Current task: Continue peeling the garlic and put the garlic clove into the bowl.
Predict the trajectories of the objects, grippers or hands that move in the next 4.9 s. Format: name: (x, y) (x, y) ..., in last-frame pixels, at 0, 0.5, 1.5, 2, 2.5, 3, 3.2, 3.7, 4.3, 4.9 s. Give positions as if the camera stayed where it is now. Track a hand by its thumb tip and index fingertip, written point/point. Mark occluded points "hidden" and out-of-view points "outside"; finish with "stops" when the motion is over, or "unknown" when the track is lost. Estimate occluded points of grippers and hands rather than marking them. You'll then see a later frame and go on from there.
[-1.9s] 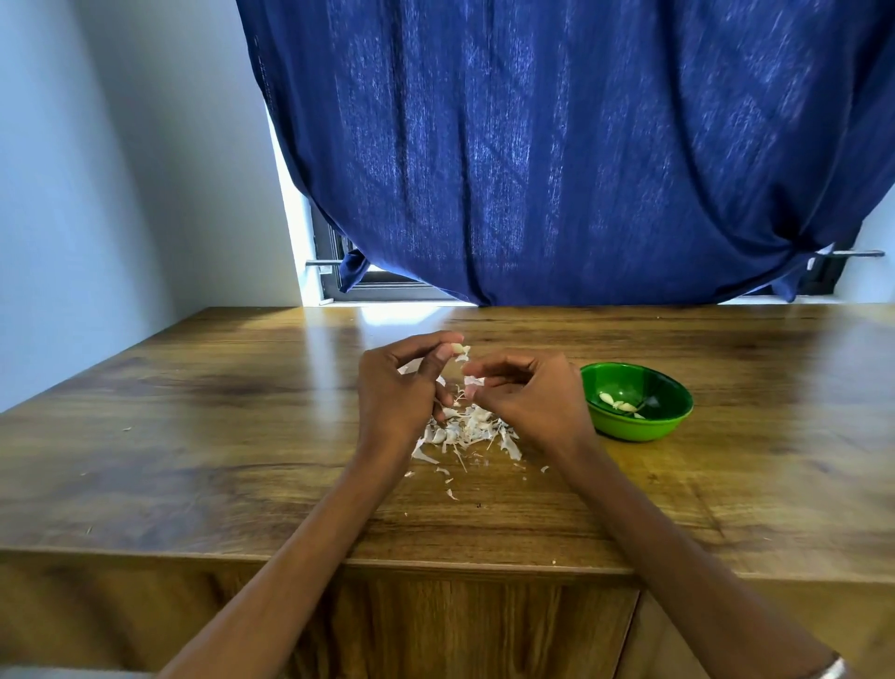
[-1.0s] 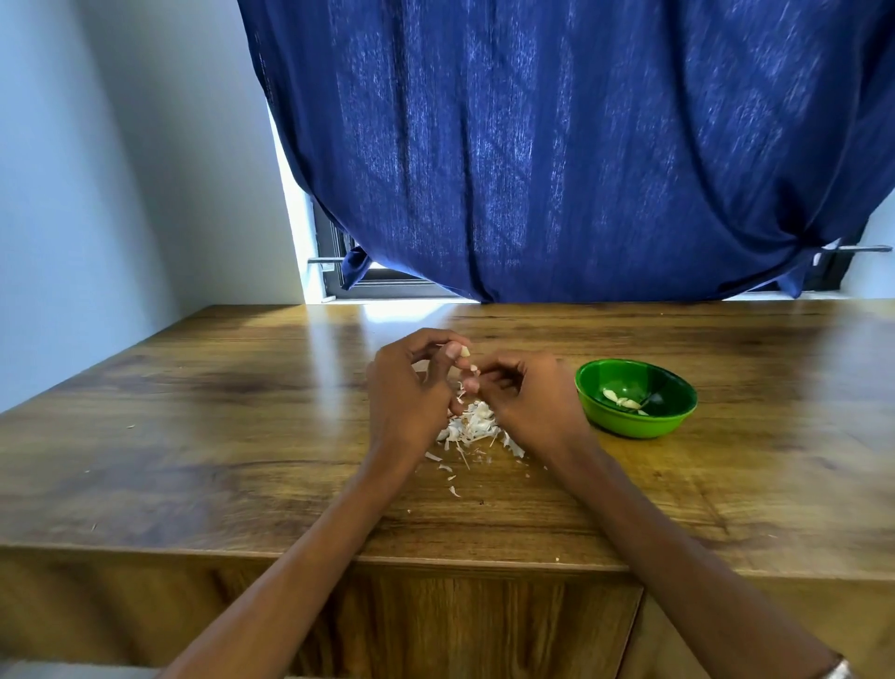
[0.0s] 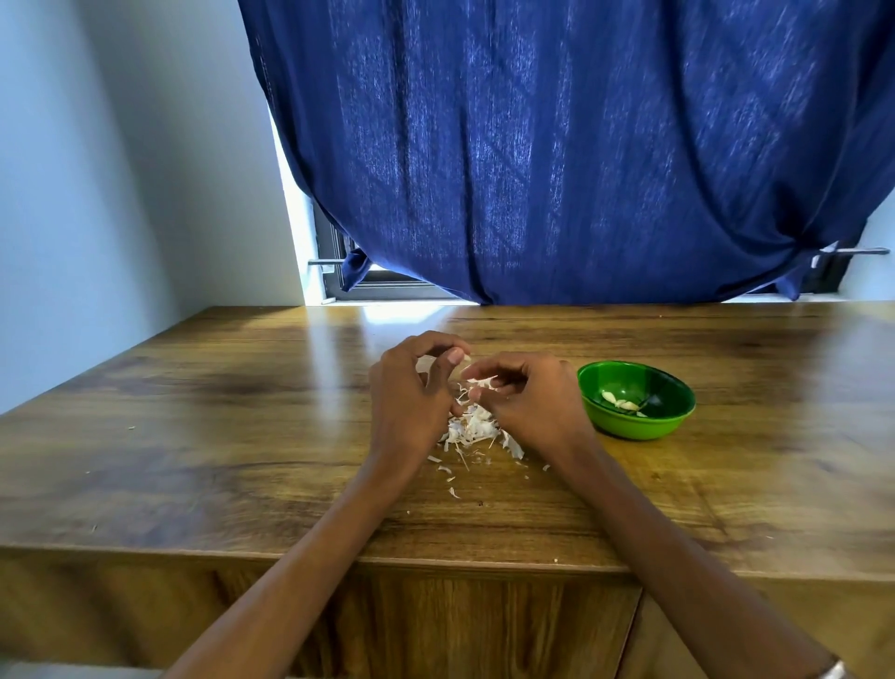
garlic clove with papery skin: hidden hidden hidden hidden (454, 402) (457, 358) stops
left hand: (450, 349)/(465, 351) (469, 356)/(465, 337) (419, 342)/(434, 341) (386, 381)/(394, 337) (397, 373)/(407, 342) (464, 360)/(454, 343) (456, 368)/(455, 354) (445, 366)/(448, 353) (454, 372)/(454, 369) (449, 361)/(455, 348)
right hand: (471, 389)/(463, 372) (487, 358)/(487, 353) (540, 366)/(535, 380) (469, 386)/(444, 384) (450, 404)/(449, 394) (453, 363)/(461, 347) (447, 368)/(463, 347) (445, 382)/(452, 375) (469, 373)/(464, 365) (487, 370)/(468, 352)

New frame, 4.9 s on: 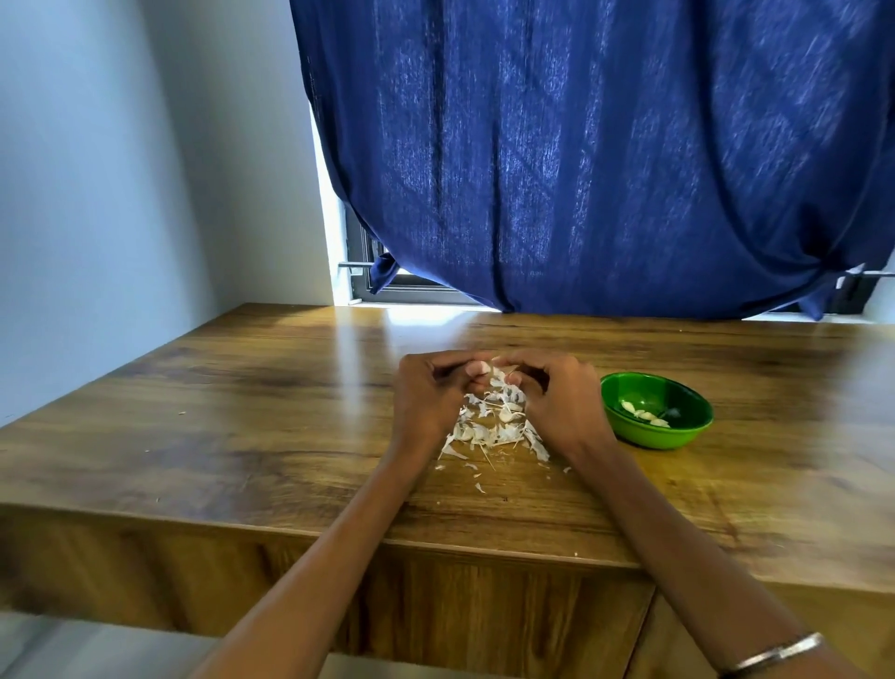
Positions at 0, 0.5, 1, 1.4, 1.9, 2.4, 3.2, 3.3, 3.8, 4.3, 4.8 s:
garlic clove with papery skin: (485, 368) (489, 365) (491, 362) (495, 363) (500, 369) (493, 362) (498, 355) (495, 357) (501, 357) (493, 367) (507, 354)
left hand: (477, 365)/(484, 353) (482, 366)/(482, 361) (479, 364)/(483, 363) (493, 359)/(491, 354) (499, 366)/(492, 364) (477, 357)/(490, 359) (497, 358)/(487, 356) (491, 358)/(485, 357) (476, 359)/(490, 353) (497, 369)/(492, 360) (483, 361)/(493, 349)
right hand: (512, 375)/(495, 358) (489, 375)/(488, 359) (492, 368)/(492, 357) (492, 369)/(495, 357) (500, 378)/(494, 373) (499, 370)/(490, 365) (497, 370)/(500, 358) (497, 369)/(498, 359) (505, 365)/(505, 356) (501, 370)/(502, 366) (512, 359)/(509, 340)

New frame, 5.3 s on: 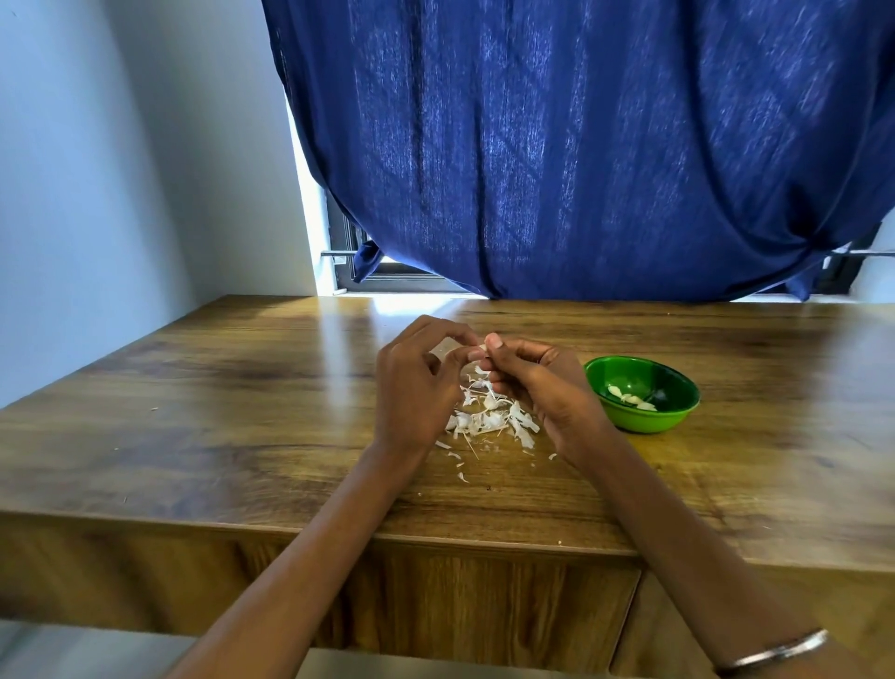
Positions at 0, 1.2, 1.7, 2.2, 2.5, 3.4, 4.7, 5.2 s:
left hand: (473, 343)/(473, 340) (450, 344)/(469, 333) (475, 336)/(469, 325) (478, 343)/(478, 335) (487, 351)/(483, 344) (489, 347)/(481, 349) (485, 366)/(482, 357) (478, 347)/(474, 343)
right hand: (487, 343)/(480, 351) (480, 344)/(478, 337) (492, 339)/(488, 329) (481, 346)/(480, 330) (480, 346)/(475, 328) (484, 344)/(479, 324) (488, 355)/(486, 349) (489, 345)/(494, 322)

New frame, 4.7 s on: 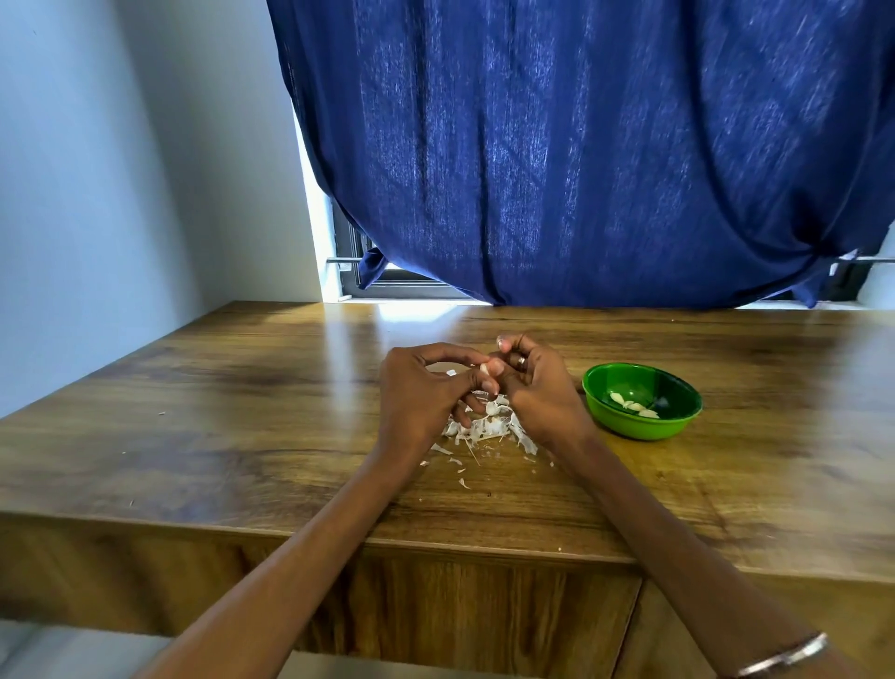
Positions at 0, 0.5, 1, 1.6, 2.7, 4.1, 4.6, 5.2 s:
garlic clove with papery skin: (484, 368) (477, 353) (478, 350) (475, 352) (475, 354) (481, 354) (484, 361) (476, 353)
left hand: (487, 372)/(483, 364) (479, 354)/(476, 349) (482, 357)/(475, 345) (481, 357)/(474, 348) (480, 361)/(467, 355) (494, 366)/(481, 357) (485, 365)/(478, 362) (472, 355)/(469, 351)
right hand: (490, 361)/(488, 355) (491, 351)/(496, 329) (482, 357)/(482, 345) (483, 353)/(484, 352) (482, 362)/(476, 356) (485, 367)/(488, 350) (481, 367)/(489, 358) (491, 366)/(483, 357)

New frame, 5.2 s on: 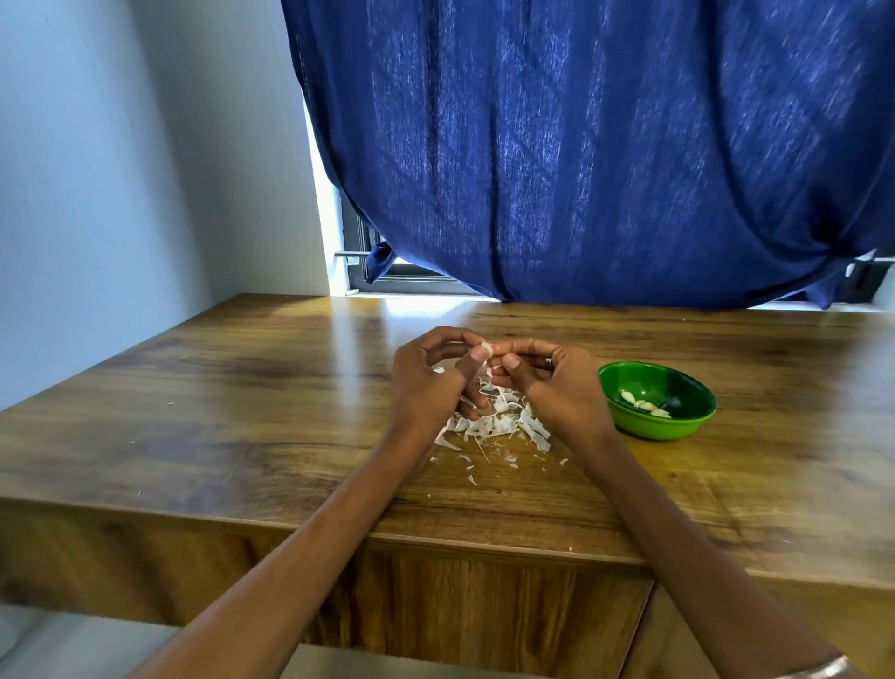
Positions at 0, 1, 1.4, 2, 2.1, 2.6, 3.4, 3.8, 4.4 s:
right hand: (502, 362)/(494, 353) (502, 358)/(494, 360) (499, 352)/(494, 333) (495, 358)/(491, 350) (496, 359)/(492, 351) (497, 357)/(486, 361) (493, 354)/(496, 344) (494, 361)/(494, 352) (493, 365)/(487, 354)

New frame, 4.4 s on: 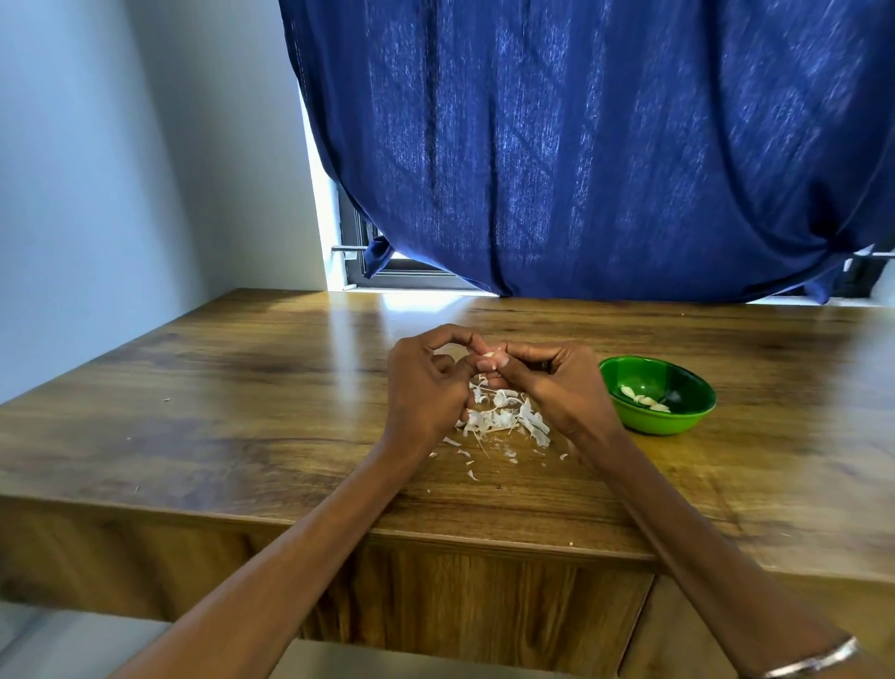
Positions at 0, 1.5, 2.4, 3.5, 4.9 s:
garlic clove with papery skin: (489, 356) (499, 338) (488, 340) (488, 338) (462, 334)
left hand: (477, 358)/(480, 357) (495, 338)/(491, 335) (476, 344)/(478, 338) (480, 342)/(478, 333) (459, 334)/(473, 338)
right hand: (492, 360)/(486, 349) (501, 347)/(505, 336) (502, 353)/(495, 338) (499, 348)/(493, 347) (515, 350)/(495, 349)

